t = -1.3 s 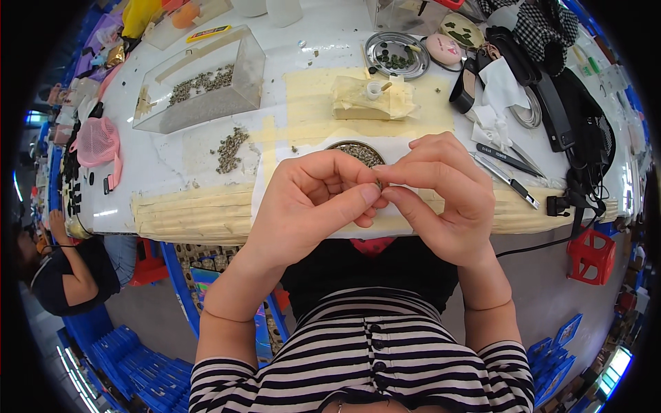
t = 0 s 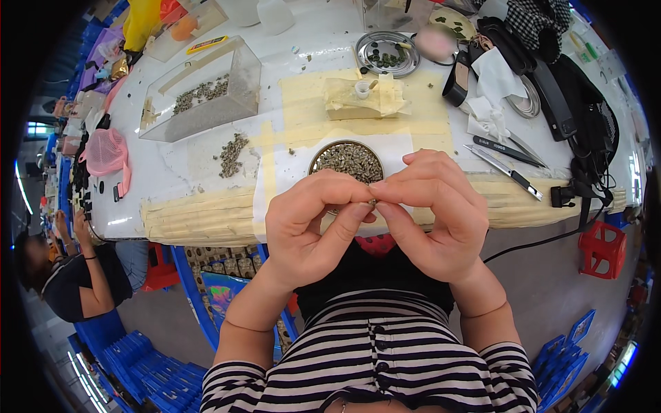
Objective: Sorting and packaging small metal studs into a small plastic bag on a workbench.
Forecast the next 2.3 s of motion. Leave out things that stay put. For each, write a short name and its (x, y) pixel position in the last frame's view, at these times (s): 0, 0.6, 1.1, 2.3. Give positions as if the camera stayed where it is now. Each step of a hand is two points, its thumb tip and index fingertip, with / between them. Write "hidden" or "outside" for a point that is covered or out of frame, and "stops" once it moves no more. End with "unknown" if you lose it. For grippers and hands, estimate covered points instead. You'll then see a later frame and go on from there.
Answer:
small metal stud: (372, 201) (368, 202) (367, 193) (349, 181)
left hand: (362, 206)/(368, 198) (359, 209)/(365, 200) (358, 205)/(364, 193) (341, 185)/(347, 177)
right hand: (380, 203)/(378, 189) (380, 202)/(375, 191) (376, 197)/(373, 184) (475, 166)/(481, 162)

